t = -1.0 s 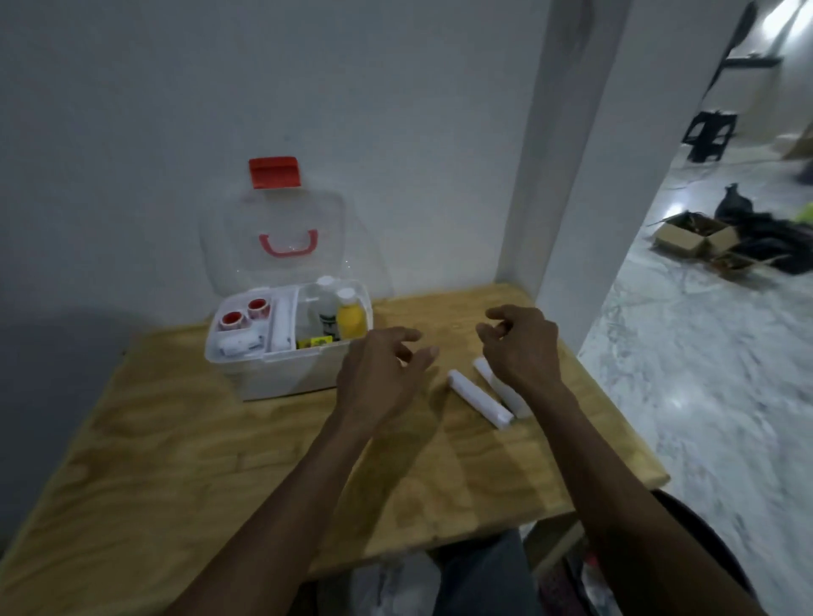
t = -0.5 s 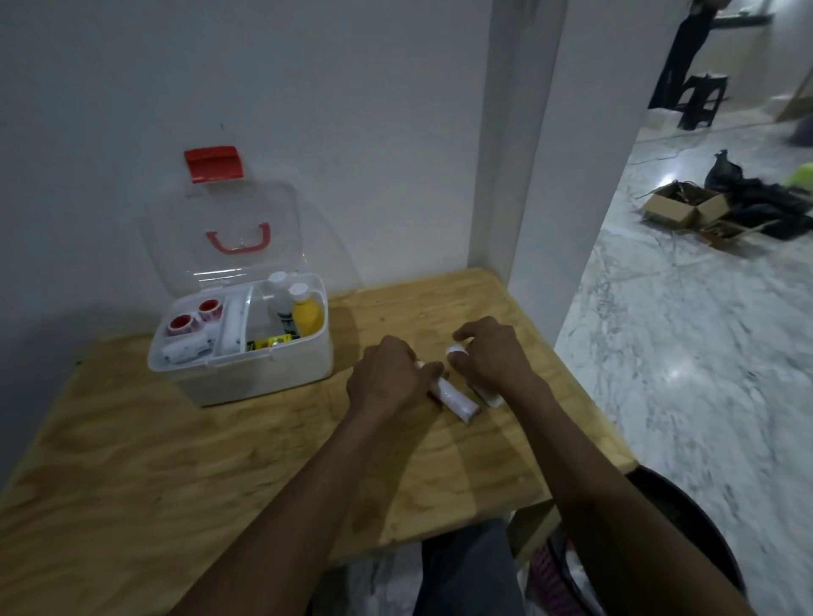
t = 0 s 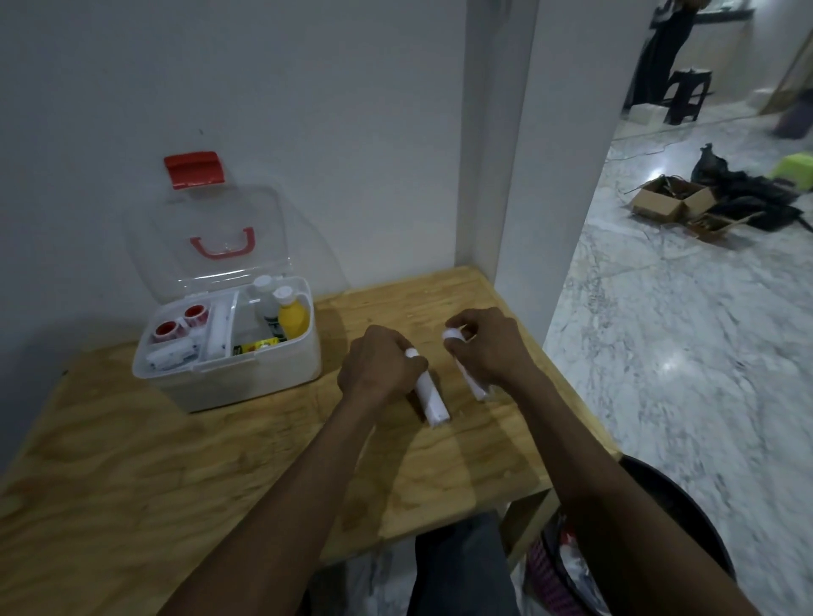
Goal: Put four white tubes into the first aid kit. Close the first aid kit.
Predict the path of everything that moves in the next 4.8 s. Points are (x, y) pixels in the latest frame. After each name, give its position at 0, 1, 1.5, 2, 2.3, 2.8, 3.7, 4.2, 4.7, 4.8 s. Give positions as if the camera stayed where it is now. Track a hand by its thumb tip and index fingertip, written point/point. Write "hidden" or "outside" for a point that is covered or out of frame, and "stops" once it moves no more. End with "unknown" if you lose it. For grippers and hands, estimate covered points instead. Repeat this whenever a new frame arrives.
white tube: (427, 389) (236, 309) (261, 325) (276, 331) (277, 331) (279, 330) (287, 334) stops
white tube: (467, 365) (262, 293) (279, 321) (279, 329) (281, 328) (280, 327) (271, 322) stops
clear first aid kit lid with red handle and latch: (213, 238) (213, 238) (213, 238) (213, 238) (213, 238) (213, 238) (219, 233) (212, 234) (213, 274) (217, 286)
left hand: (425, 355)/(416, 356) (235, 277)/(228, 262) (260, 306)/(253, 293) (270, 326)/(265, 315) (267, 326)/(262, 309) (265, 325)/(258, 303) (131, 219)/(112, 222) (99, 207)/(115, 224) (104, 281)/(115, 274) (116, 297)/(112, 285)
right hand: (446, 337)/(448, 325) (276, 265)/(281, 249) (282, 306)/(285, 293) (285, 316)/(291, 306) (287, 316)/(294, 306) (286, 317)/(290, 303) (262, 190)/(293, 182) (267, 179)/(281, 185) (276, 249)/(286, 232) (276, 263)/(291, 244)

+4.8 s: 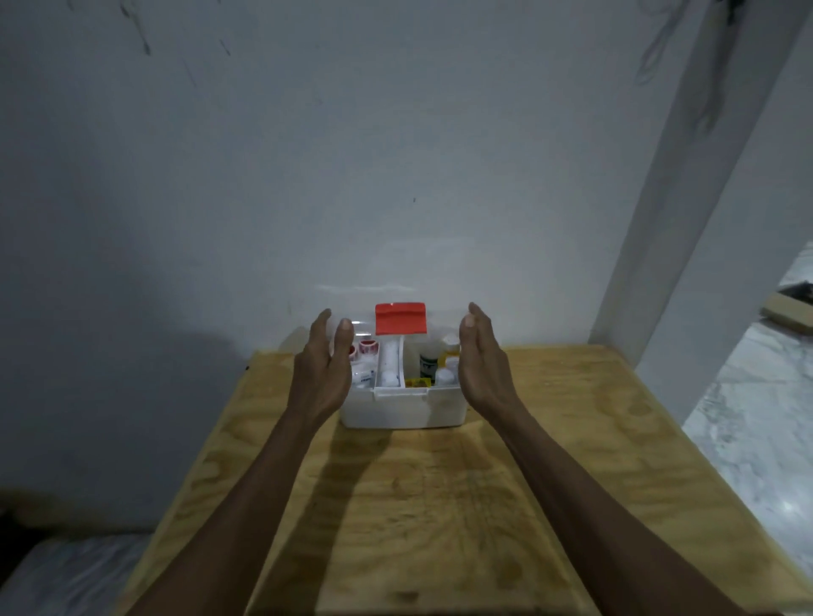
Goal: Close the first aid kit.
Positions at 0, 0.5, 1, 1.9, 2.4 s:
clear first aid kit lid with red handle and latch: (401, 325) (402, 349) (402, 352) (401, 358) (396, 351)
left hand: (346, 322)/(331, 310) (354, 350)/(335, 330) (374, 345)/(338, 325) (400, 389)/(351, 339) (386, 382)/(344, 332)
right hand: (471, 318)/(474, 301) (459, 349)/(467, 329) (434, 342)/(455, 323) (407, 384)/(446, 338) (403, 376)/(439, 328)

